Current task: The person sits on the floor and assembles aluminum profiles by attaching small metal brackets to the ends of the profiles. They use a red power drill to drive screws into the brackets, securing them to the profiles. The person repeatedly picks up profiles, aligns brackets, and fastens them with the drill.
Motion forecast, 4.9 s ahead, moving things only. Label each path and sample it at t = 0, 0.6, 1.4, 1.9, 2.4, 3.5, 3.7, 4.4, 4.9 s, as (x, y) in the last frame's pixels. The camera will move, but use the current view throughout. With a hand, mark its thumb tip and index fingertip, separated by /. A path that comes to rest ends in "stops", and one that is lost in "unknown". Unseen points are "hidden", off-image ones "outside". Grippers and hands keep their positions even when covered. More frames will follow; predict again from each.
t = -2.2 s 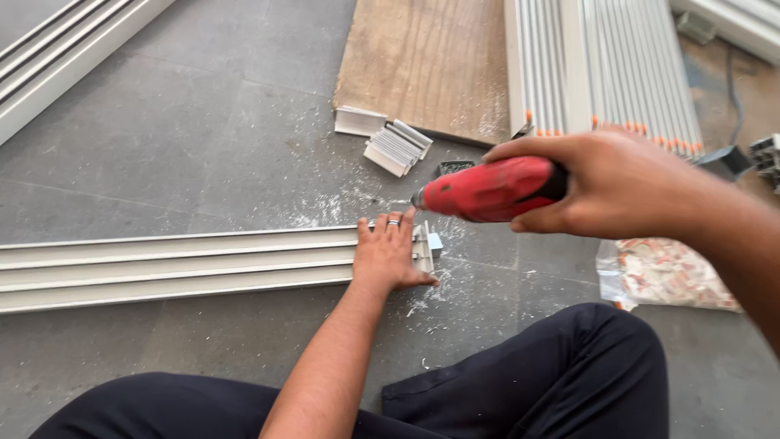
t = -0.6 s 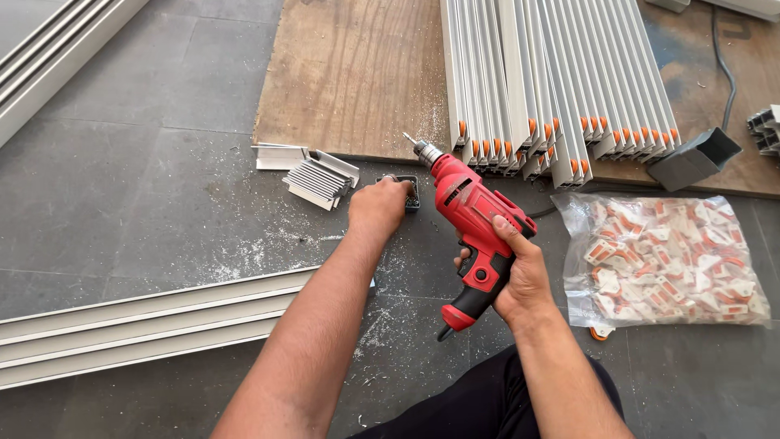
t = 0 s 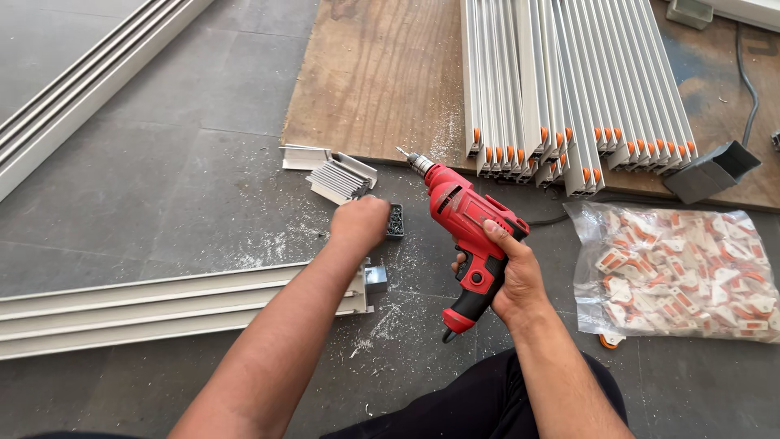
red power drill: (473, 222) (431, 254) (404, 268) (413, 252) (403, 251) (305, 272) (298, 285) (287, 297) (279, 300)
long grooved aluminum profile: (171, 307) (171, 307) (171, 307) (131, 310) (151, 308) (170, 306) (172, 304) (175, 298) (183, 295)
small dark box of screws: (391, 221) (363, 226) stops
small screw: hidden (329, 192) (300, 205) (333, 187) (325, 197) hidden hidden hidden hidden
left hand: (377, 219)/(379, 217) (316, 192)/(328, 195) (312, 216)/(317, 207) (373, 311)/(323, 273) (369, 305)/(330, 279) (371, 299)/(336, 277) (371, 303)/(339, 274) (377, 305)/(344, 276) (378, 297)/(343, 275)
right hand: (489, 225)/(473, 222) (455, 256)/(446, 243) (445, 268)/(427, 252) (457, 254)/(440, 242) (453, 261)/(445, 235) (359, 301)/(361, 240) (358, 320)/(354, 254) (366, 321)/(335, 275) (368, 320)/(325, 289)

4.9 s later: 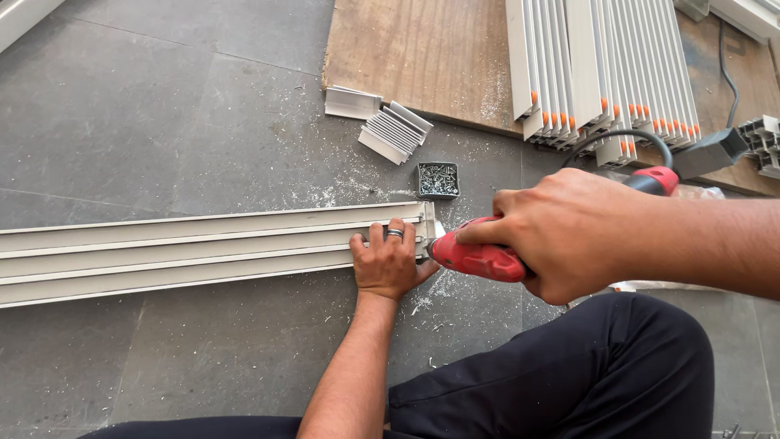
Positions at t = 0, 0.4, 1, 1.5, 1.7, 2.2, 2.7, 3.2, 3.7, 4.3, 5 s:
red power drill: (481, 256) (489, 265) (500, 262) (554, 198) (537, 190) (509, 186) (540, 192) (540, 192) (540, 192) hidden hidden
long grooved aluminum profile: (213, 249) (212, 244) (197, 249) (193, 255) (189, 254) outside (36, 254) outside outside hidden outside
left hand: (440, 255)/(403, 232) (431, 254)/(405, 225) (428, 247)/(396, 217) (417, 256)/(392, 226) (391, 264)/(386, 227) (283, 259)/(242, 231) (193, 222)/(193, 236) (102, 254)/(68, 251) unknown
right hand: (537, 277)/(459, 245) (544, 304)/(464, 255) (540, 294)/(465, 248) (535, 236)/(555, 182) (508, 222)/(523, 175) (472, 220)/(485, 174) (423, 218)/(429, 203) (433, 193)/(430, 174) outside/(296, 193) unknown

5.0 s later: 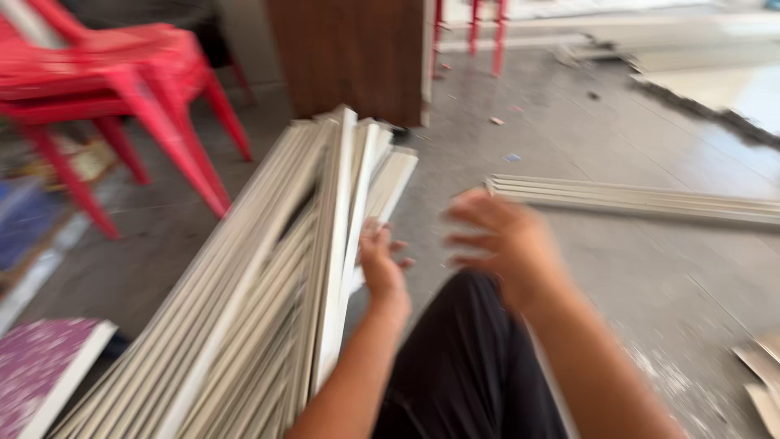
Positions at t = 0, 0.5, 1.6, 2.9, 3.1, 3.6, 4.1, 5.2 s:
long grooved aluminum profile: (329, 250) (317, 235) (294, 218) (309, 161) hidden hidden hidden hidden
long grooved aluminum profile: (640, 201) (640, 201) (640, 201) (640, 201) (619, 187) (597, 198) (555, 230) (553, 228)
left hand: (382, 230)/(378, 220) (325, 355)/(309, 307) (235, 333)/(228, 306) (463, 231)/(453, 211) (475, 214)/(470, 194) (473, 214)/(469, 201) (568, 281)/(566, 266) (572, 344)/(592, 311)
right hand: (474, 202)/(462, 202) (657, 268)/(642, 267) (600, 275)/(589, 279) (581, 304)/(611, 293) (581, 330)/(620, 296) (579, 326)/(610, 289) (566, 367)/(600, 335) (613, 424)/(631, 403)

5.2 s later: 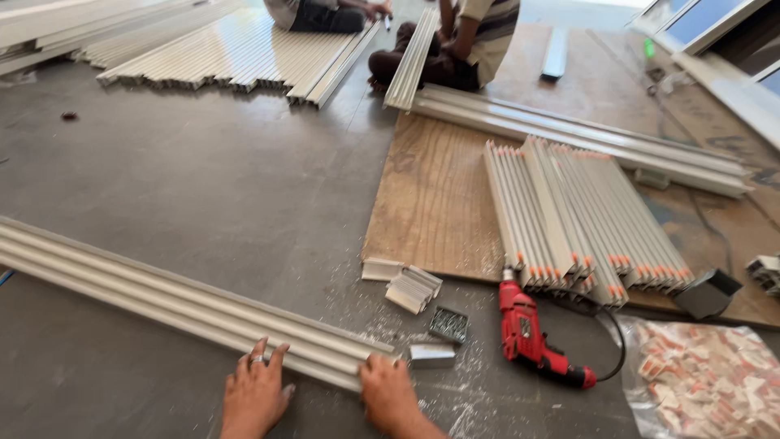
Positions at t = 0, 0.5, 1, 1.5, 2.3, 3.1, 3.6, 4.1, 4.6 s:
long grooved aluminum profile: (183, 305) (211, 381) (204, 380) (203, 388) (181, 391) (164, 386) stops
short metal support block: (431, 355) (431, 355) (427, 354) (430, 374) stops
small aluminum angle bracket: hidden hidden hidden hidden (403, 302) (359, 302) (346, 359) (377, 369) (367, 368)
small aluminum angle bracket: hidden hidden hidden hidden (402, 306) (360, 304) (348, 362) (379, 370) (369, 369)
left hand: (290, 390)/(281, 344) (293, 401)/(284, 377) (307, 405)/(288, 372) (328, 383)/(300, 355) (316, 379)/(295, 359) (333, 355)/(323, 348) (336, 357)/(341, 353) (362, 364)/(363, 355) (355, 363)/(354, 360)
right hand: (367, 403)/(363, 373) (386, 402)/(391, 385) (436, 376)/(432, 360) (450, 339)/(451, 326) (414, 301)/(424, 299) (377, 300)/(386, 296) (373, 373)/(369, 356) (398, 407)/(395, 374) (390, 399)/(388, 375)

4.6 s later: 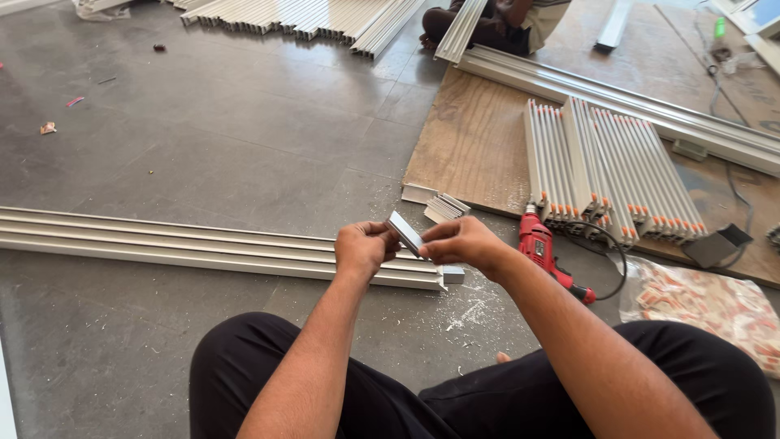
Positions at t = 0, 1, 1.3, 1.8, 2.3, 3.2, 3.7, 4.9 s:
small aluminum angle bracket: (406, 234) (405, 253) (387, 235) (387, 231) (409, 238) (383, 284) (421, 264) (416, 262)
small aluminum angle bracket: (407, 235) (419, 245) (427, 210) (410, 210) stops
left hand: (396, 230)/(395, 231) (395, 246)/(394, 248) (374, 234)/(373, 239) (375, 236)/(371, 239) (408, 244)/(406, 238) (366, 216)/(361, 207) (424, 255)/(419, 248) (420, 260)/(414, 253)
right hand: (423, 251)/(422, 243) (427, 256)/(425, 257) (440, 224)/(448, 222) (414, 246)/(412, 235) (416, 237)/(411, 227) (404, 294)/(391, 286) (424, 254)/(425, 252) (429, 246)/(427, 239)

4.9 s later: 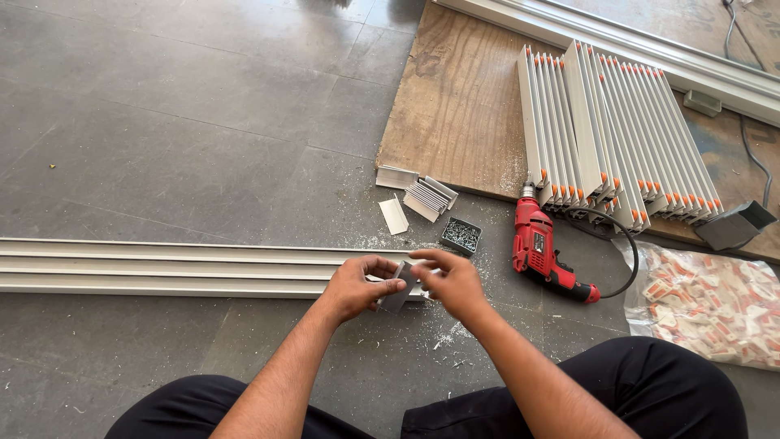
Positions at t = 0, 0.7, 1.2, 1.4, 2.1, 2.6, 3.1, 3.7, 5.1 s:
long grooved aluminum profile: (213, 271) (213, 271) (213, 271) (213, 271) (213, 271) (213, 271) (213, 271) (230, 273) (243, 280)
small aluminum angle bracket: (399, 287) (402, 288) (404, 288) (401, 290) (413, 279) (403, 256) (397, 263) (437, 273) (429, 284)
left hand: (403, 286)/(396, 271) (406, 283)/(397, 271) (407, 289)/(398, 273) (407, 289)/(399, 274) (408, 272)/(404, 265) (393, 251)/(388, 243) (391, 257)/(388, 253) (400, 293)/(375, 243) (381, 317)/(372, 251)
right hand: (414, 268)/(412, 255) (419, 267)/(421, 261) (428, 256)/(419, 271) (420, 262)/(418, 273) (443, 277)/(439, 274) (436, 290)/(463, 306) (478, 269)/(503, 289) (445, 256)/(440, 252) (437, 266)/(442, 271)

